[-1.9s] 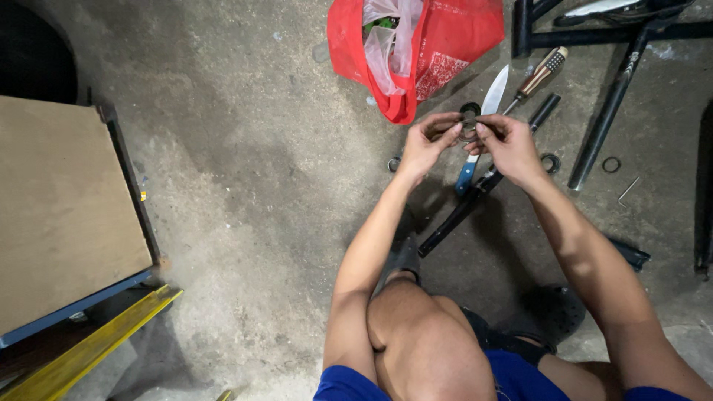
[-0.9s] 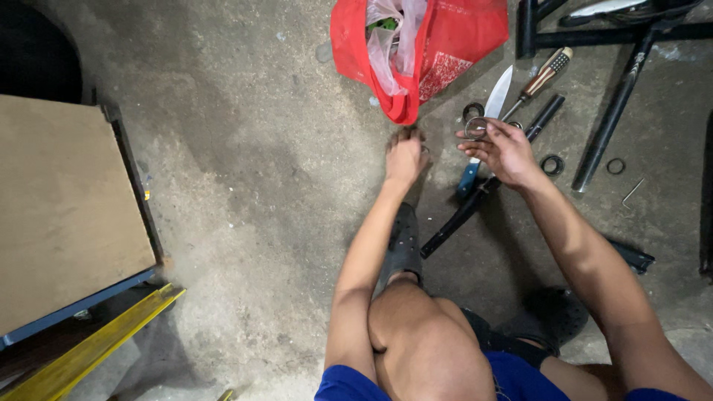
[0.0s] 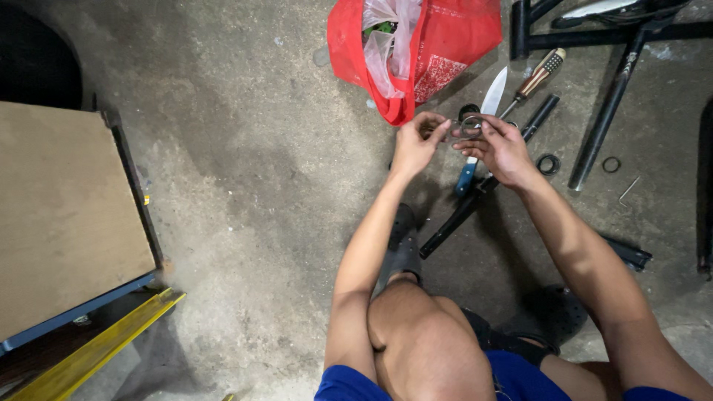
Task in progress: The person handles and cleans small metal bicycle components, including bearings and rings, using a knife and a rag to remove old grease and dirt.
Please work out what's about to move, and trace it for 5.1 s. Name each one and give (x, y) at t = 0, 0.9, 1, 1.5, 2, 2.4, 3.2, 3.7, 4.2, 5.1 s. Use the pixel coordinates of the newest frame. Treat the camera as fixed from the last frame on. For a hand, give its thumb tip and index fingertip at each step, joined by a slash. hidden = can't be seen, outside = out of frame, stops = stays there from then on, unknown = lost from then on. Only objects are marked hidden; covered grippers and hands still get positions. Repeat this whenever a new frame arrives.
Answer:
steel bearing ring: (471, 126) (479, 123) (480, 123) (471, 126) (458, 138) (460, 150) (451, 159) (441, 138) stops
thin dark metal ring: (456, 131) (432, 154) (426, 159) stops
left hand: (448, 123)/(444, 123) (430, 152)/(423, 148) (425, 157)/(418, 152) (454, 129)/(449, 124) (447, 133)/(443, 134) (451, 146)/(447, 146) (444, 155)/(439, 153) (423, 147)/(422, 141) (430, 152)/(426, 133) (440, 154)/(436, 130)
right hand: (486, 122)/(467, 117) (495, 119)/(475, 119) (496, 119)/(474, 119) (487, 123)/(469, 119) (465, 132)/(461, 135) (468, 144)/(468, 147) (446, 171)/(454, 148) (437, 150)/(445, 130) (476, 137)/(495, 124) (447, 154)/(450, 130)

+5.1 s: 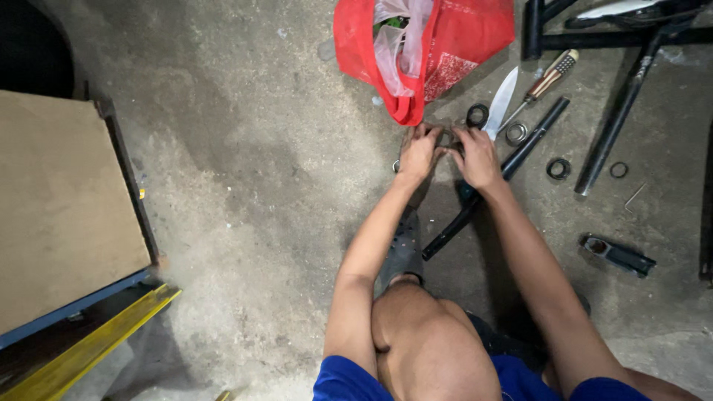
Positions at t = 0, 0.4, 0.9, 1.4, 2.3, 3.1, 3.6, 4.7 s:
screwdriver with stars-and-stripes handle: (544, 84) (544, 84) (544, 84) (544, 84) (538, 80) (483, 106) (481, 136) (471, 128)
left hand: (443, 152)/(439, 126) (422, 147)/(423, 123) (413, 146)/(413, 135) (430, 145)/(430, 131) (449, 153)/(448, 129) stops
right hand: (450, 152)/(455, 128) (442, 151)/(449, 129) (449, 148)/(460, 129) (447, 151)/(458, 132) (514, 100)/(527, 104) (521, 123)/(507, 116) (504, 111)/(501, 124) (486, 115)/(487, 127)

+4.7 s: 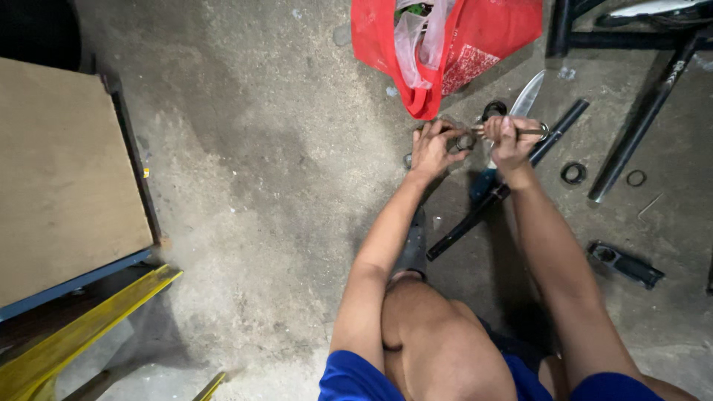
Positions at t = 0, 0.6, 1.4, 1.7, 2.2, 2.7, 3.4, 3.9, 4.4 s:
screwdriver with stars-and-stripes handle: (490, 131) (496, 136) (493, 134) (493, 145) (518, 135) (508, 144) (500, 140) (498, 143) (528, 148)
right hand: (506, 118)/(505, 130) (524, 121)/(527, 130) (520, 116)/(518, 132) (512, 135)/(515, 141) (569, 118)/(557, 137) (535, 128)/(539, 130) (503, 137)/(500, 143) (520, 138)/(516, 152) (588, 135)/(576, 149)

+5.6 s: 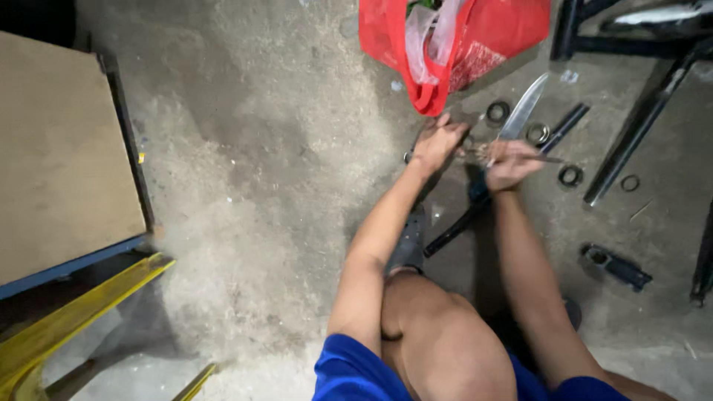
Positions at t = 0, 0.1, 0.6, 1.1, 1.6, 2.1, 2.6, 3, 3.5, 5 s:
steel bearing ring: (463, 143) (466, 146) (469, 146) (462, 147) (460, 149) (459, 149) (490, 133) (516, 148) (521, 149) (418, 132)
screwdriver with stars-and-stripes handle: (494, 154) (499, 159) (515, 153) (512, 152) (501, 149) (513, 143) (465, 162) stops
left hand: (459, 145)/(468, 127) (460, 151)/(468, 128) (467, 160)/(475, 133) (455, 160)/(467, 137) (454, 161)/(464, 145) (456, 163)/(460, 139) (478, 133)/(489, 131) (500, 153)/(506, 146) (507, 152)/(518, 148) (430, 140)/(422, 130)
right hand: (521, 149)/(521, 158) (545, 153)/(527, 154) (557, 140)/(554, 147) (546, 141)/(551, 142) (521, 143)/(517, 160) (571, 140)/(552, 148) (497, 135)/(495, 128) (539, 138)/(527, 133) (563, 191)/(547, 179) (537, 141)/(539, 128)

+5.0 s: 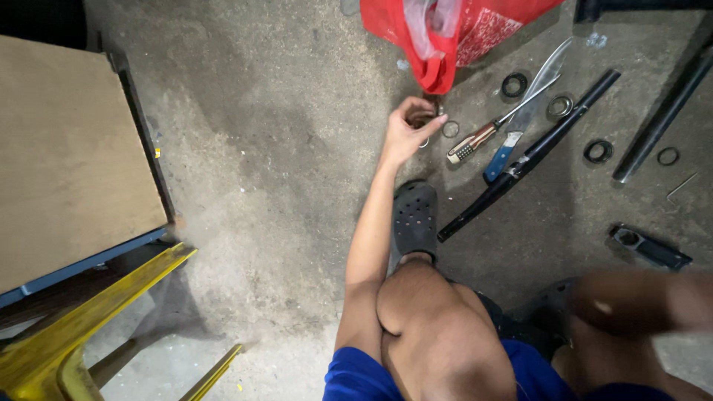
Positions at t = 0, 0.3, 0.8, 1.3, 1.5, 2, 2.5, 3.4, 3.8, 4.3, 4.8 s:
steel bearing ring: (429, 113) (421, 118) (439, 127) (462, 130) (467, 126) (475, 111) (487, 119) (492, 125) (488, 121) stops
thin dark metal ring: (450, 129) (452, 132) (458, 127) (508, 101) (515, 110) (513, 117) (498, 117) hidden hidden hidden hidden
left hand: (441, 121)/(433, 109) (424, 125)/(425, 103) (428, 141)/(440, 110) (462, 146)/(460, 115) (469, 128)/(466, 110) (463, 117)/(470, 97) (470, 121)/(479, 103) (479, 124)/(486, 106) (474, 121)/(478, 102) (470, 118)/(473, 97) (470, 119)/(474, 98)
right hand: (556, 117)/(559, 103) (456, 133)/(458, 121) (462, 127)/(466, 118) (514, 102)/(514, 95) (519, 109)/(519, 101) (522, 112)/(524, 107) (504, 115)/(511, 110) (507, 120)/(510, 109) (508, 120)/(504, 104) stops

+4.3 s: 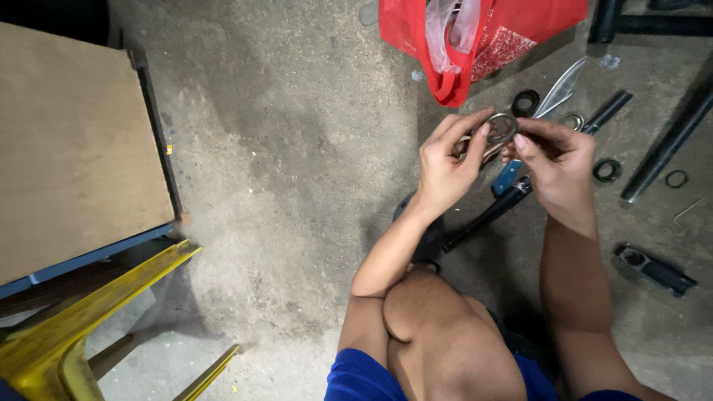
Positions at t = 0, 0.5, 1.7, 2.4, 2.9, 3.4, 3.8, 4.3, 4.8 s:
steel bearing ring: (500, 128) (501, 129) (510, 133) (503, 129) (504, 124) (495, 121) (499, 134) (498, 146) (523, 152)
left hand: (485, 129)/(489, 109) (485, 130)/(489, 110) (496, 134)/(499, 116) (492, 132)/(490, 126) (495, 138)/(493, 121) (489, 135)/(486, 121) (497, 148)/(492, 136) (496, 151)/(486, 150) (494, 179)/(521, 143)
right hand: (520, 138)/(517, 122) (518, 133)/(516, 121) (526, 124)/(521, 122) (519, 123)/(515, 124) (519, 120)/(516, 119) (513, 125)/(507, 111) (496, 156)/(507, 114) (491, 162)/(507, 129) (542, 137)/(509, 155)

